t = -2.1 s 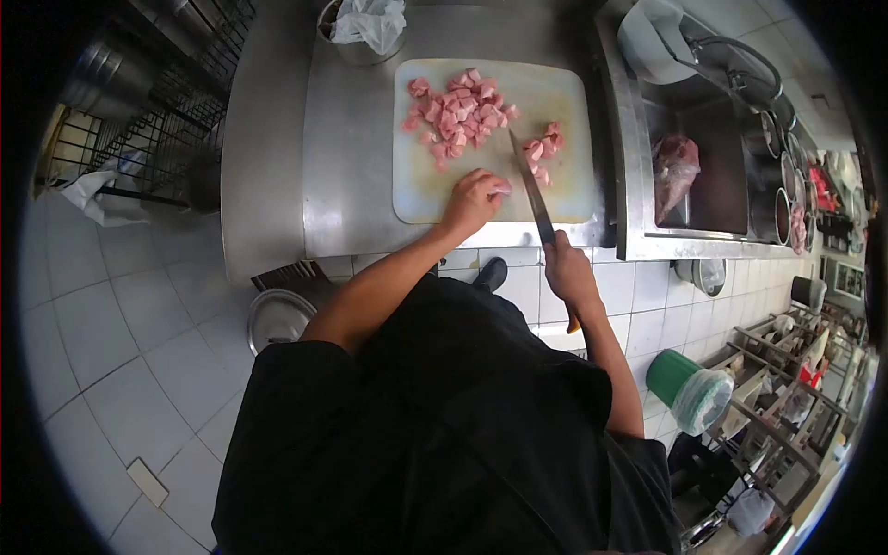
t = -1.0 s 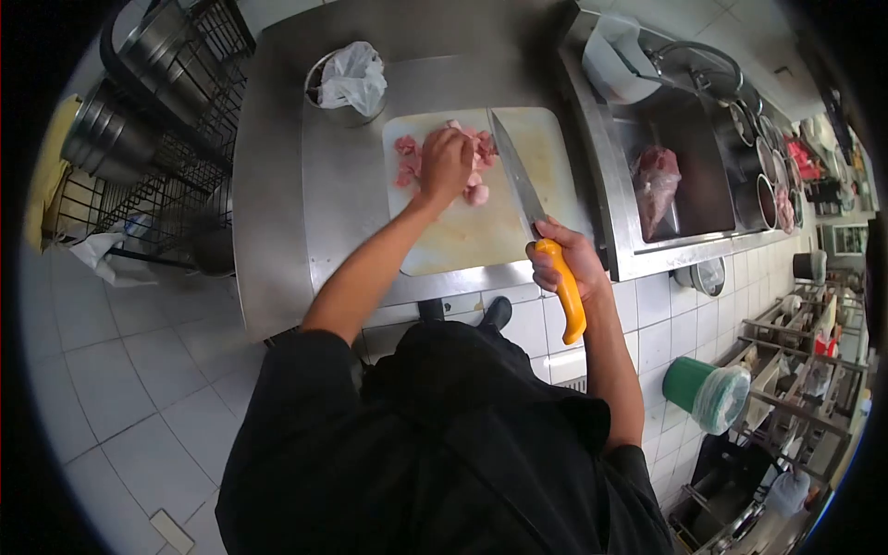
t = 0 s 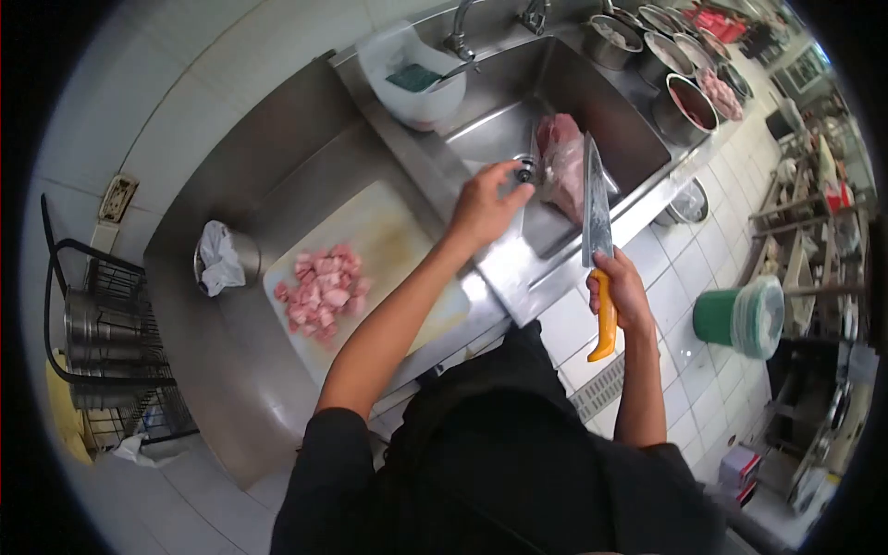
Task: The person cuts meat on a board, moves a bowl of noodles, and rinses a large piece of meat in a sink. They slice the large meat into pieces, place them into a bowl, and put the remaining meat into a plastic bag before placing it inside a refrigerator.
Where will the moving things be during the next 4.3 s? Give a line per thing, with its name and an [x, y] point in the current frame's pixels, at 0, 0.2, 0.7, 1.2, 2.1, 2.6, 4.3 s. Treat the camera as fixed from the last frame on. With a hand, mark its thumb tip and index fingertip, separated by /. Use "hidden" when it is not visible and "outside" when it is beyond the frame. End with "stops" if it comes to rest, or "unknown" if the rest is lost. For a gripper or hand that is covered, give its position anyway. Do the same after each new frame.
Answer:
large knife with yellow handle: [599, 250] [640, 191] [663, 172] [638, 155] [551, 296] [551, 296] hidden
left hand: [530, 189]/[518, 165] [577, 162]/[559, 143] [580, 174]/[578, 172] [558, 210]/[553, 217] [566, 223]/[560, 222] [766, 202]/[763, 198] [798, 104]/[794, 98]
right hand: [599, 253]/[593, 257] [633, 209]/[631, 214] [662, 197]/[658, 202] [630, 192]/[616, 172] [554, 288]/[544, 256] [738, 237]/[733, 227] [782, 220]/[784, 221]

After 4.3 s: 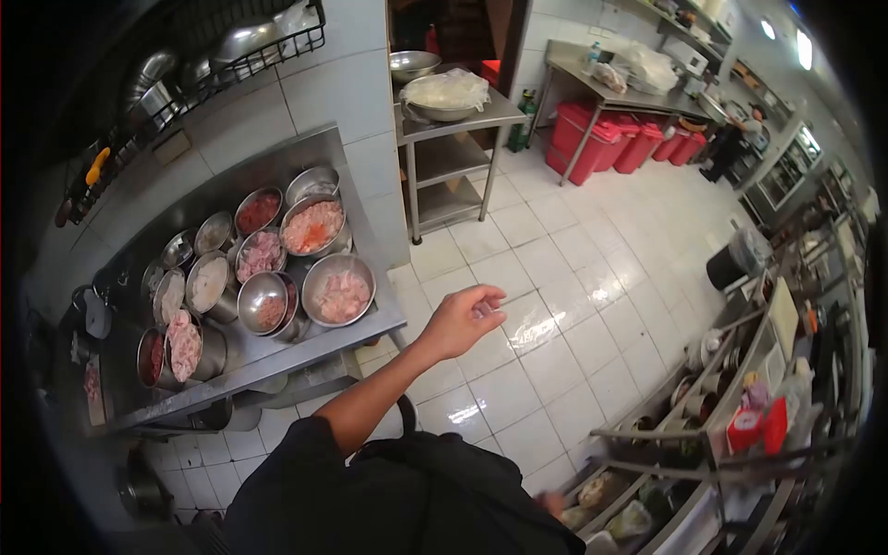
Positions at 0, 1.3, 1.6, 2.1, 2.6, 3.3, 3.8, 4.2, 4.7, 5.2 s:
large steel mixing bowl: [444, 103] [446, 95] [444, 100] [448, 88] [483, 121] [523, 370] outside outside outside outside
heap of pale noodles with clear plastic: [447, 90] [448, 91] [447, 97] [447, 89] [487, 122] [518, 371] outside outside outside outside
left hand: [501, 317]/[500, 297] [401, 94]/[412, 111] [397, 100]/[398, 102] [419, 79]/[407, 77] [485, 102]/[484, 98] [528, 276]/[506, 282] [440, 547]/outside outside outside outside
right hand: [536, 495]/[542, 496] [566, 153]/[565, 156] [497, 83]/[495, 89] [472, 87]/[467, 91] [500, 109]/[490, 117] [503, 298]/[488, 310] outside outside outside outside

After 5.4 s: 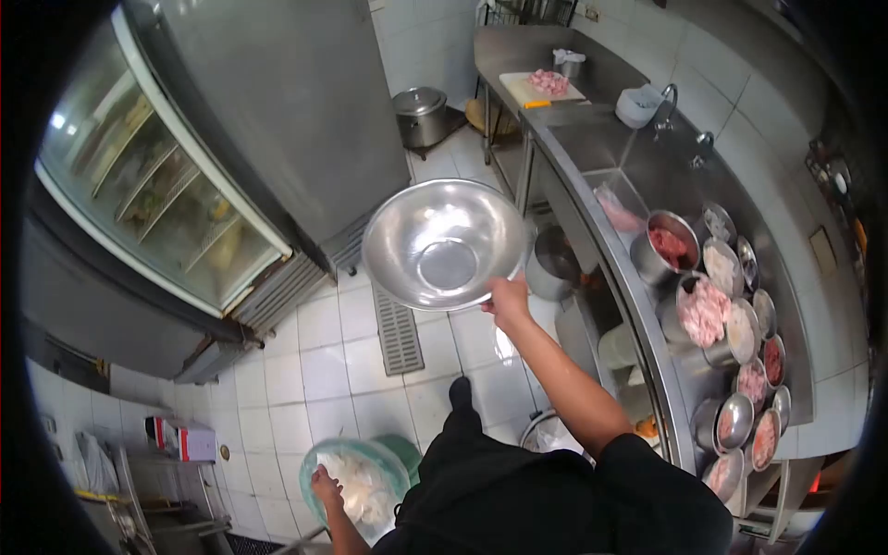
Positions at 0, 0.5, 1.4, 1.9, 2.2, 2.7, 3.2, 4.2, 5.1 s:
pile of diced pink meat: [549, 83] [549, 83] [538, 78] [552, 65] [550, 84] [554, 46] [520, 30] stops
large steel mixing bowl: [444, 244] [562, 169] [554, 49] [523, 49] stops
left hand: [318, 465]/[323, 469] [456, 166]/[448, 160] [539, 86]/[535, 70] [545, 56]/[561, 69] [553, 88]/[557, 82] [554, 46]/[557, 42] [517, 34]/[518, 32] [551, 91]/[549, 87] [530, 40]/[528, 43]
right hand: [488, 281]/[497, 264] [598, 204]/[603, 199] [560, 61]/[561, 61] [538, 54]/[544, 63] [541, 87]/[561, 80] [544, 46]/[558, 43] [552, 66]/[564, 67] [561, 86]/[567, 85] [544, 44]/[559, 47]

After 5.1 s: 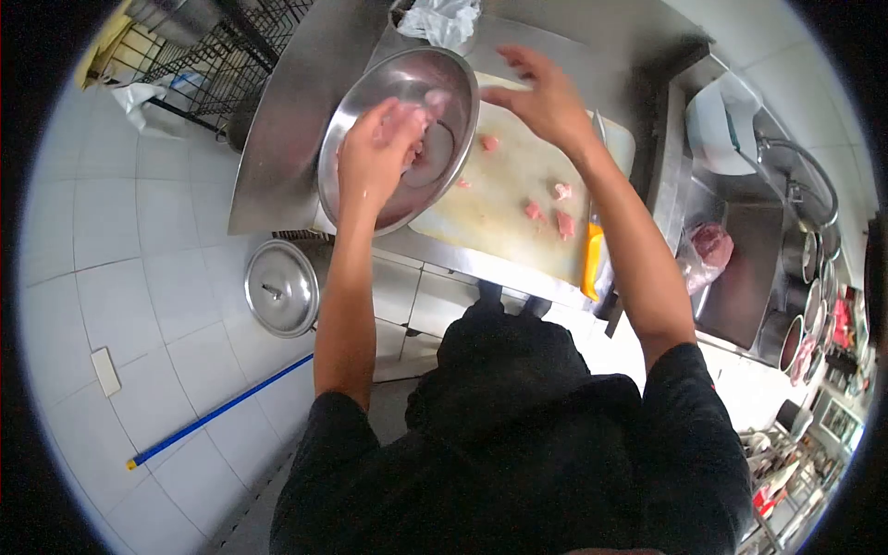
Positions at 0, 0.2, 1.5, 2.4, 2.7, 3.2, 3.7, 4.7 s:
pile of diced pink meat: [402, 142] [402, 142] [343, 217] [359, 207] stops
large steel mixing bowl: [400, 142] [400, 142] [370, 226] [386, 189] stops
large slab of raw meat: [705, 257] [705, 257] [705, 257] [705, 257] [701, 268] [687, 267] [674, 259] [650, 242]
clear plastic bag: [697, 268] [697, 268] [697, 268] [689, 287] [712, 307] [710, 320] [696, 294] [677, 255]
left hand: [414, 117]/[388, 109] [367, 220]/[346, 221] [353, 315]/[352, 304] [548, 342]/[540, 317] [707, 329]/[723, 299] [703, 347]/[692, 334] [691, 308]/[673, 273] [698, 250]/[686, 247]
right hand: [482, 98]/[505, 54] [542, 205]/[563, 171] [433, 139]/[424, 125] [698, 295]/[702, 278] [707, 315]/[705, 312] [741, 279]/[742, 271] [727, 241]/[714, 239] [688, 254]/[674, 254]

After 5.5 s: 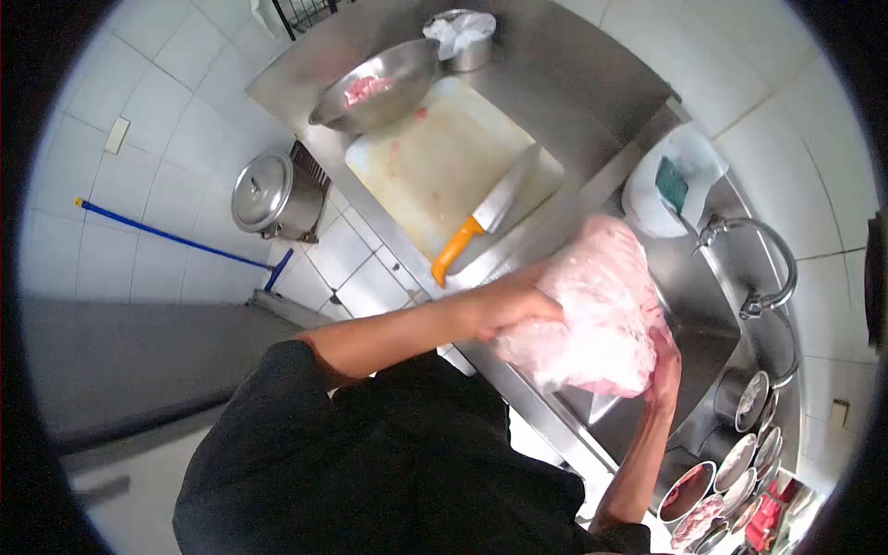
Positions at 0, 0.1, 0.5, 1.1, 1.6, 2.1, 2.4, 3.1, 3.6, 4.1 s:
large knife with yellow handle: [484, 216] [484, 216] [484, 216] [484, 216] [484, 216] [484, 216] [484, 216] [508, 210] [510, 216] [482, 259]
large slab of raw meat: [590, 311] [566, 273] [482, 182] [483, 160] [483, 160] [483, 160] [483, 160] [511, 170] [525, 164] [531, 162]
clear plastic bag: [576, 319] [529, 272] [400, 146] [397, 100] [638, 490] outside hidden hidden hidden hidden
left hand: [567, 323]/[582, 280] [500, 275]/[531, 242] [400, 156]/[416, 152] [464, 206]/[471, 197] [612, 427]/[643, 425] outside [591, 494]/[610, 479] [455, 193]/[475, 155] [477, 139]/[496, 118] [483, 137]/[498, 115]
right hand: [653, 330]/[645, 317] [635, 301]/[631, 292] [497, 151]/[498, 156] [441, 129]/[506, 133] [606, 446]/[631, 430] outside outside [467, 236]/[501, 222] [472, 239]/[516, 238] [453, 313]/[490, 296]

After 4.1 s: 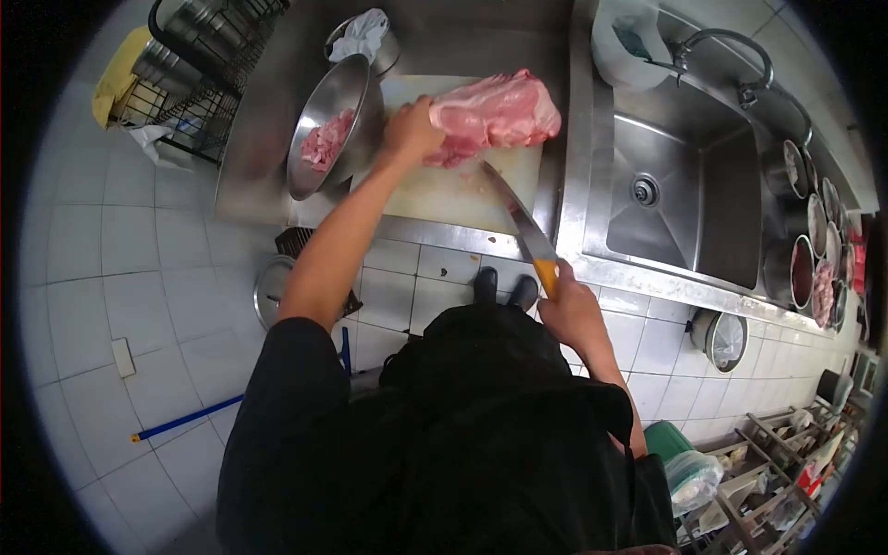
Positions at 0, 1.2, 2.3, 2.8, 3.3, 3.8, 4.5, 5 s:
large knife with yellow handle: [531, 236] [432, 222] [408, 216] [415, 216] [425, 217] [440, 223] [458, 259] [435, 238]
large slab of raw meat: [488, 118] [460, 143] stops
left hand: [436, 132]/[430, 102] [392, 174]/[385, 166] [400, 161]/[395, 151] [402, 162]/[396, 155] [404, 162]/[400, 156] [404, 162]/[398, 158] [402, 158]/[397, 152] [402, 178]/[399, 174]
right hand: [547, 300]/[562, 261] [431, 258]/[443, 247] [393, 238]/[403, 232] [400, 236]/[411, 229] [410, 238]/[423, 231] [428, 250]/[442, 243] [461, 324]/[479, 318] [419, 273]/[439, 274]

